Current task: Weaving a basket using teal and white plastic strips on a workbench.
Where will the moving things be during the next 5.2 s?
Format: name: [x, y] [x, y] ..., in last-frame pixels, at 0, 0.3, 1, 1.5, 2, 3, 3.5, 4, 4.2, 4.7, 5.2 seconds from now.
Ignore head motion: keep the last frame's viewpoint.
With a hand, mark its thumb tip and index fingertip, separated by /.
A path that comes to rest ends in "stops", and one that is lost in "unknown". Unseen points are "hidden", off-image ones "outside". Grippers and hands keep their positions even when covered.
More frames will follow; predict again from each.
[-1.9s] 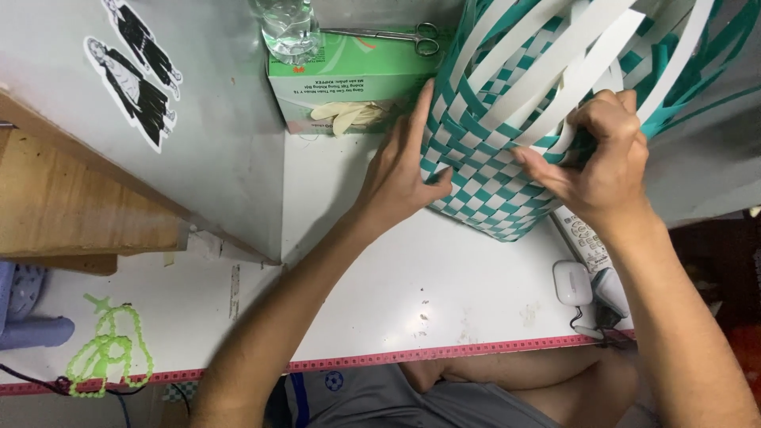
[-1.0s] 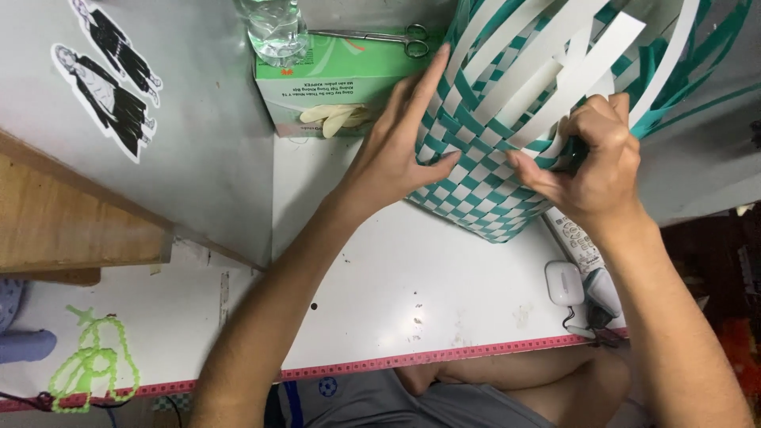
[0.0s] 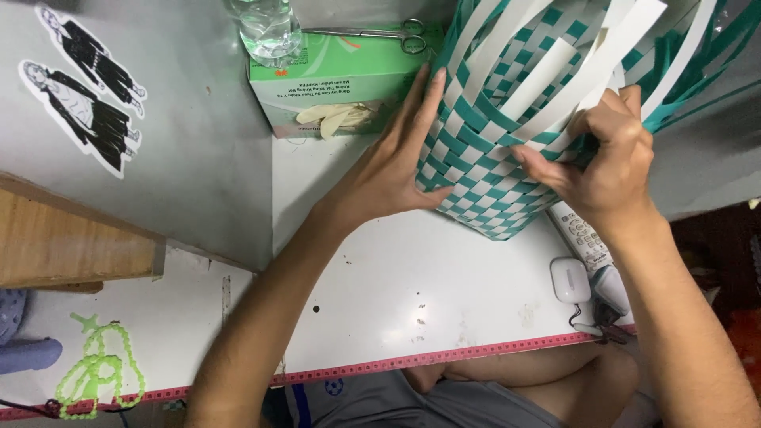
left hand: [459, 191]/[440, 80] [453, 186]/[429, 85] [442, 175]/[422, 87] [474, 141]/[429, 44] [441, 148]/[436, 56] [448, 189]/[427, 82] [434, 179]/[431, 86] [469, 178]/[431, 78] [461, 176]/[430, 78] [467, 178]/[432, 79] [453, 173]/[432, 78]
right hand: [512, 152]/[585, 127] [507, 147]/[576, 123] [506, 149]/[573, 127] [509, 137]/[572, 126] [503, 139]/[564, 131] [506, 142]/[571, 125] [504, 143]/[567, 126] [512, 146]/[569, 124] [508, 144]/[563, 126] [515, 139]/[567, 128] [507, 140]/[552, 131]

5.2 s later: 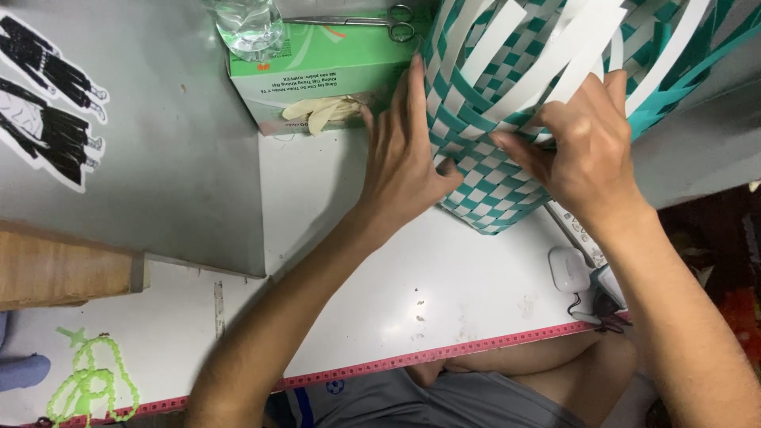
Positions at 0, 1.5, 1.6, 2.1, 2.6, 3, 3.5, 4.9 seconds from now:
teal and white woven basket: [535, 105] [533, 104] [536, 102] [546, 100] [533, 104] [536, 101] [533, 103] [550, 94]
left hand: [444, 165]/[418, 66] [450, 147]/[422, 60] [449, 149]/[423, 61] [503, 137]/[450, 28] [434, 96]/[429, 21] [470, 165]/[431, 41] [453, 149]/[427, 43] [444, 162]/[442, 63]
right hand: [499, 129]/[545, 118] [500, 118]/[528, 120] [512, 117]/[533, 120] [526, 123]/[560, 108] [525, 129]/[554, 115] [532, 129]/[560, 120] [518, 132]/[539, 121] [510, 126]/[517, 107]

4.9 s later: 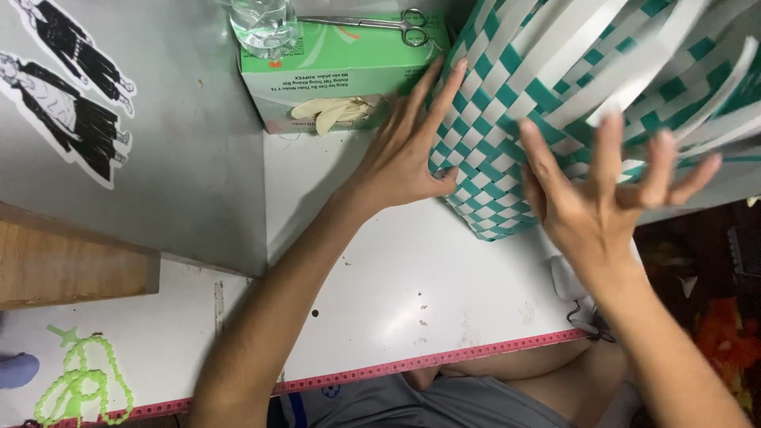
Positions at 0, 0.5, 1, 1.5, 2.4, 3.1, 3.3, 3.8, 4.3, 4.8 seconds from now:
teal and white woven basket: [565, 107] [563, 104] [561, 103] [560, 103] [573, 101] [574, 101] [578, 100] [579, 101] [580, 104] [570, 105]
left hand: [453, 170]/[461, 72] [450, 167]/[456, 68] [452, 169]/[458, 70] [458, 170]/[449, 68] [477, 161]/[448, 72] [474, 164]/[443, 73] [473, 164]/[442, 73] [468, 164]/[445, 74] [475, 165]/[451, 68] [464, 152]/[447, 66]
right hand: [522, 136]/[532, 118] [488, 199]/[484, 191] [491, 191]/[490, 189] [480, 174]/[515, 186] [517, 185]/[512, 162] [502, 181]/[504, 141] [506, 171]/[506, 151] [509, 185]/[508, 172] [491, 209]/[485, 178] [501, 209]/[494, 186]

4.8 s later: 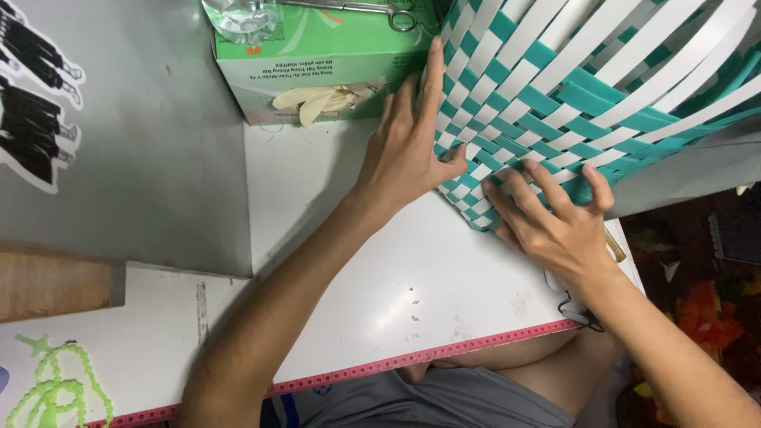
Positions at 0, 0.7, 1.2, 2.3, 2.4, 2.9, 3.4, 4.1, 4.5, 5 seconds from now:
teal and white woven basket: [565, 95] [567, 94] [565, 96] [579, 93] [580, 92] [582, 88] [579, 91] [584, 87] [582, 87] [577, 89]
left hand: [456, 145]/[439, 54] [495, 174]/[445, 68] [483, 158]/[451, 68] [480, 178]/[470, 73] [481, 182]/[470, 72] [476, 174]/[464, 69] [476, 173]/[468, 75] [505, 163]/[469, 62] [500, 179]/[471, 65] [486, 159]/[470, 64]
right hand: [495, 203]/[488, 180] [498, 216]/[486, 177] [494, 214]/[488, 180] [506, 192]/[506, 158] [511, 202]/[506, 156] [517, 190]/[516, 148] [514, 191]/[515, 148] [517, 186]/[521, 161] [508, 185]/[508, 147] [522, 215]/[509, 175]

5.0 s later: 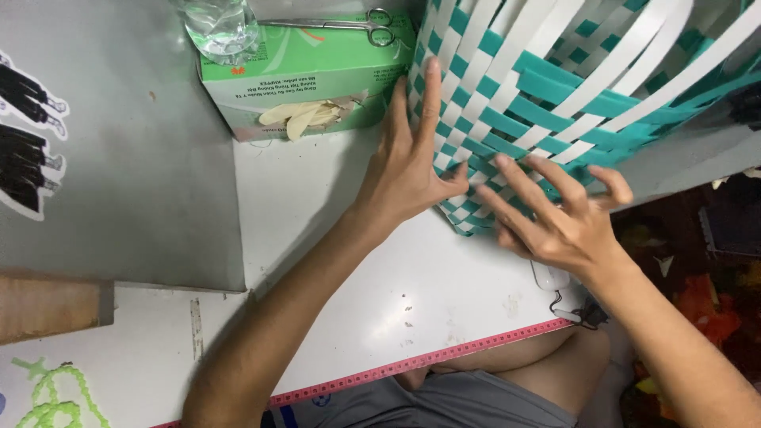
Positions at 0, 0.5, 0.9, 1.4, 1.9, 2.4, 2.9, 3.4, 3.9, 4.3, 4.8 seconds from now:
left hand: [464, 165]/[438, 76] [462, 164]/[439, 77] [461, 161]/[436, 76] [476, 169]/[437, 78] [484, 168]/[437, 76] [488, 162]/[433, 76] [490, 163]/[434, 68] [486, 147]/[430, 60] [483, 141]/[424, 59] [483, 141]/[426, 63] [472, 221]/[441, 136]
right hand: [497, 218]/[484, 180] [496, 216]/[498, 183] [496, 197]/[492, 168] [486, 193]/[483, 172] [487, 199]/[489, 171] [484, 207]/[487, 170] [484, 226]/[486, 174] [515, 238]/[508, 199] [508, 179]/[517, 187] [519, 199]/[505, 178] [510, 209]/[494, 188]

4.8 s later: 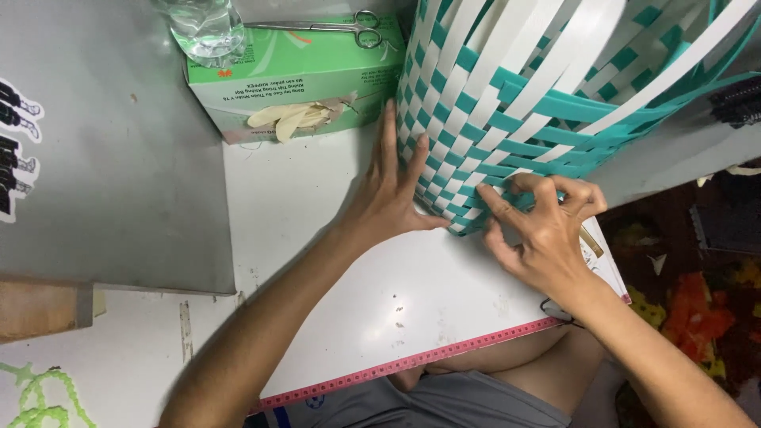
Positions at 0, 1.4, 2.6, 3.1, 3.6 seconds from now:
teal and white woven basket: [529, 95] [538, 90] [549, 96] [542, 95] [458, 194]
left hand: [459, 222]/[425, 138] [481, 192]/[434, 119] [513, 178]/[510, 153] [507, 181]/[495, 170] [435, 266]/[433, 284]
right hand: [495, 211]/[479, 190] [490, 211]/[485, 193] [492, 217]/[487, 192] [499, 217]/[488, 204] [658, 369]/[610, 369]

